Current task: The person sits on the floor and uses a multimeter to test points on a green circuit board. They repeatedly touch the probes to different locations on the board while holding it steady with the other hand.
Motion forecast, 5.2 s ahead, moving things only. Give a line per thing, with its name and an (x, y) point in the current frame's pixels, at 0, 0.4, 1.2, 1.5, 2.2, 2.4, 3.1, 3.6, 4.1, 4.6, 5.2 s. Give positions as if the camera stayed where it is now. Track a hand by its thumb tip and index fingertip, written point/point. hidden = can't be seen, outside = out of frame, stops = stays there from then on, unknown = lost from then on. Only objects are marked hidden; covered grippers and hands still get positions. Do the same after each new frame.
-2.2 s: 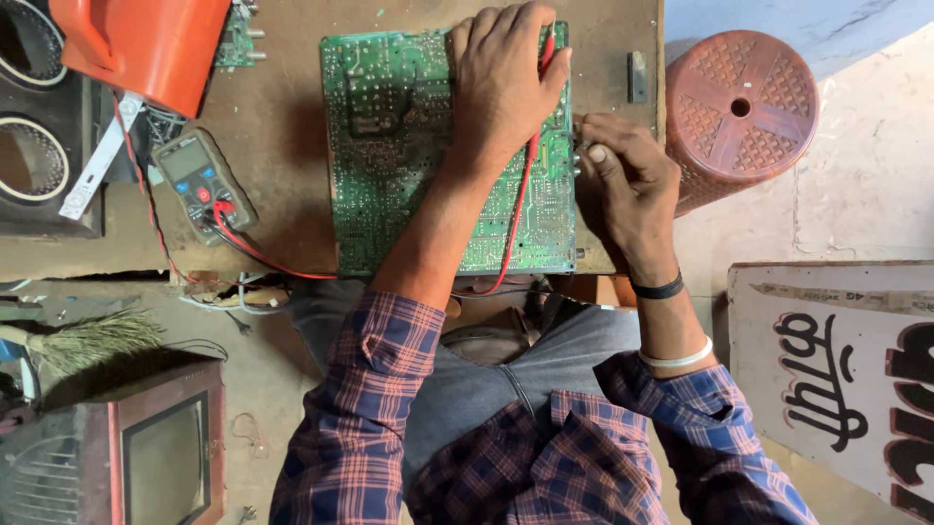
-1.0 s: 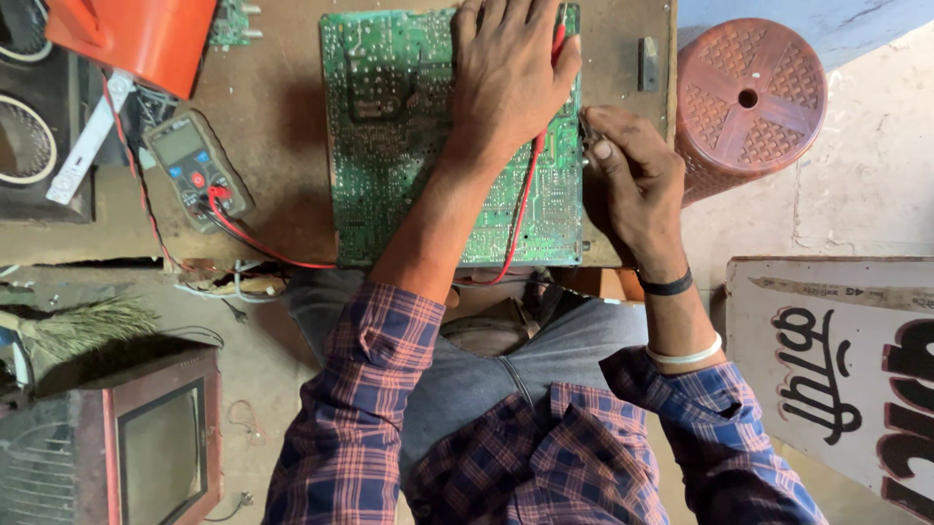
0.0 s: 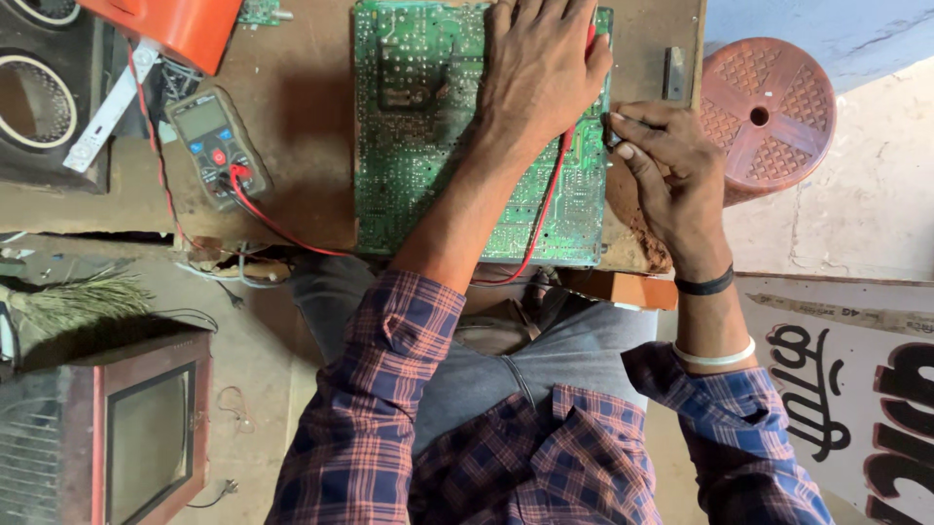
left hand: (604, 42)/outside (603, 41)/outside (607, 35)/outside (608, 41)/outside (607, 43)/outside (605, 43)/outside (619, 46)/outside (609, 43)/(601, 2) (606, 38)/outside (605, 42)/outside (604, 41)/(589, 5)
right hand: (619, 153)/(617, 123) (623, 139)/(619, 110) (620, 145)/(621, 118) (613, 152)/(619, 116) (614, 147)/(619, 113) (614, 148)/(620, 113) (626, 145)/(629, 107) (621, 148)/(624, 111) (615, 141)/(617, 108) (610, 136)/(615, 105) (607, 136)/(616, 108)

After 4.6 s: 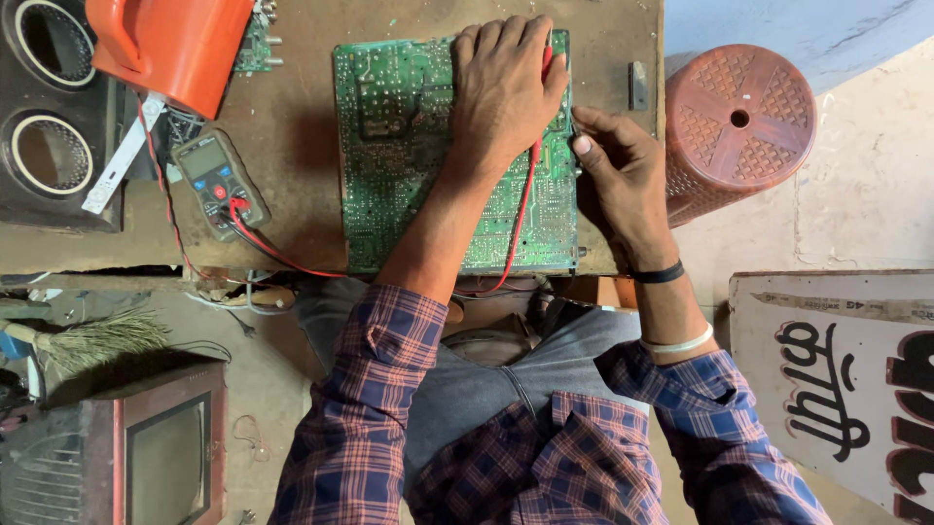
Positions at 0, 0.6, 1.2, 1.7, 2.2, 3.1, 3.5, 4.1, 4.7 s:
small flat metal plate: (576, 130) (574, 126) (577, 114) (575, 106) (576, 111) (577, 101) (580, 110) (576, 116) (575, 125)
right hand: (576, 145)/(579, 116) (573, 146)/(579, 119) (578, 127)/(584, 102) (571, 120)/(579, 94) (574, 119)/(578, 95) (578, 120)/(580, 95) (582, 126)/(582, 101) (576, 135)/(578, 109) (574, 137)/(578, 110)

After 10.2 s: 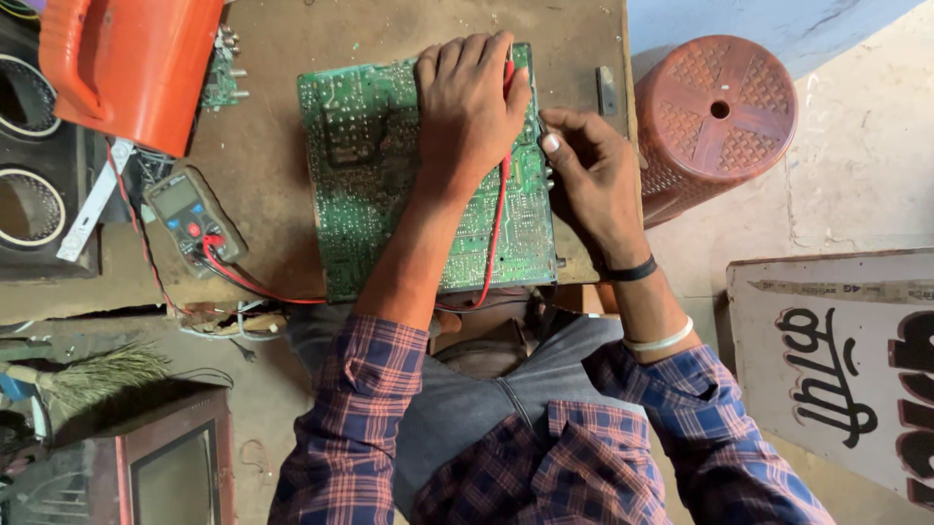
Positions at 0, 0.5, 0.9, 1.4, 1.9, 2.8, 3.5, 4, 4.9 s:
small flat metal plate: (544, 127) (546, 120) (548, 124) (547, 119) (548, 113) (546, 122) (546, 115) (548, 130) (566, 108)
left hand: (526, 75)/(508, 42) (527, 73)/(509, 41) (526, 76)/(509, 40) (529, 75)/(511, 37) (528, 75)/(510, 38) (528, 77)/(509, 37) (528, 76)/(511, 40) (528, 76)/(510, 38) (554, 112)/(516, 38)
right hand: (547, 145)/(548, 126) (545, 135)/(545, 115) (547, 133)/(547, 113) (547, 127)/(545, 108) (548, 126)/(544, 108) (544, 130)/(546, 112) (546, 133)/(549, 111) (545, 142)/(549, 117) (587, 116)/(590, 94)

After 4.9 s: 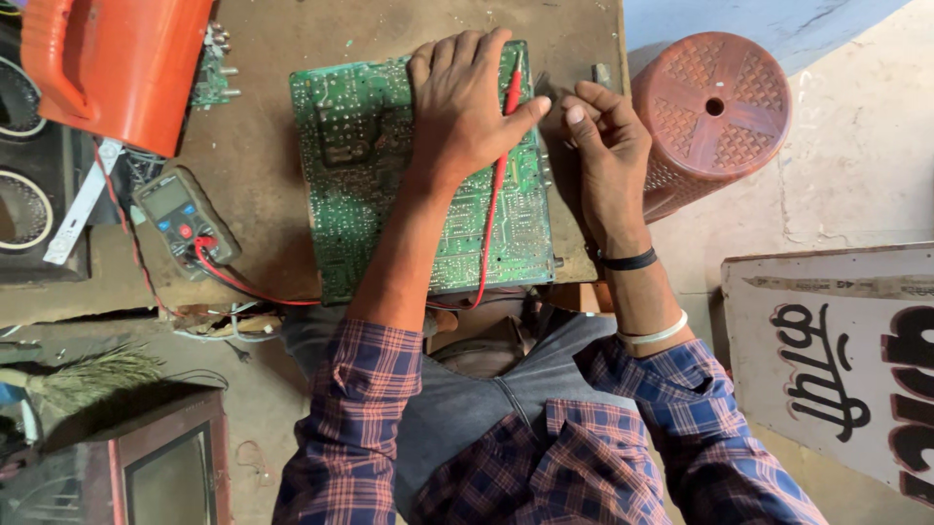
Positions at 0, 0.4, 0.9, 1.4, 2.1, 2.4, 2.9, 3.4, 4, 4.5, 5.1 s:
small flat metal plate: (555, 102) (540, 85) (541, 87) (538, 86) (551, 89) (562, 100) (551, 102) stops
left hand: (543, 106)/(502, 32) (554, 173)/(498, 27) (559, 129)/(498, 26) (491, 77)/(490, 23) (488, 78)/(491, 27) (485, 77)/(491, 27) (486, 78)/(495, 24) (530, 80)/(501, 25) (517, 72)/(494, 29) stops
right hand: (576, 109)/(579, 87) (574, 113)/(538, 90) (600, 106)/(556, 95) (543, 103)/(560, 56) (539, 117)/(573, 62) (569, 125)/(572, 63) (568, 129)/(554, 58) (560, 127)/(554, 62) (536, 124)/(544, 80) (535, 121)/(537, 86) (557, 121)/(541, 80)

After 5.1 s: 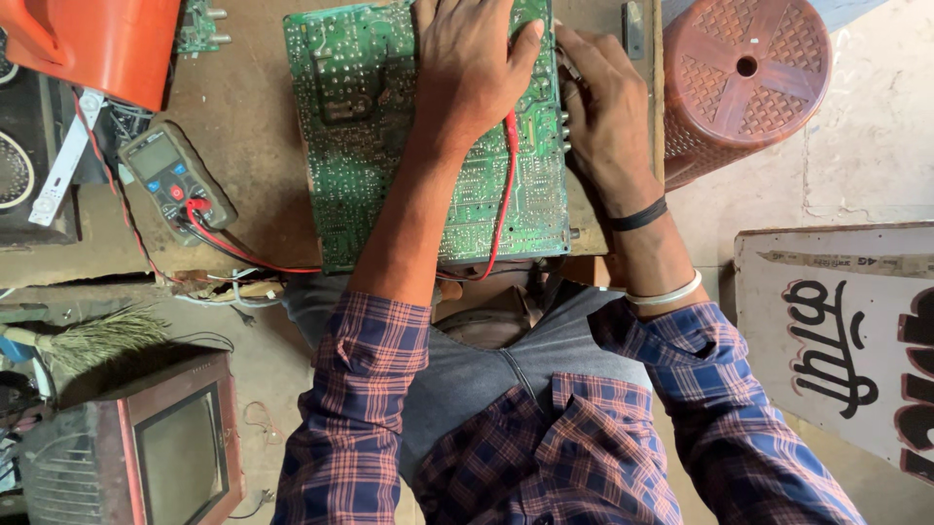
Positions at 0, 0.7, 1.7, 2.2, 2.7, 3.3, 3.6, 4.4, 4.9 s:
small flat metal plate: (566, 61) (581, 37) (569, 39) (597, 32) (591, 48) (565, 53) hidden hidden (595, 61)
right hand: (577, 82)/(563, 33) (566, 43)/(563, 45) (549, 47)/(547, 16) (584, 36)/(587, 8) (577, 54)/(585, 28) (567, 66)/(566, 40) (561, 63)/(561, 36) (556, 70)/(559, 39) (589, 78)/(585, 62)

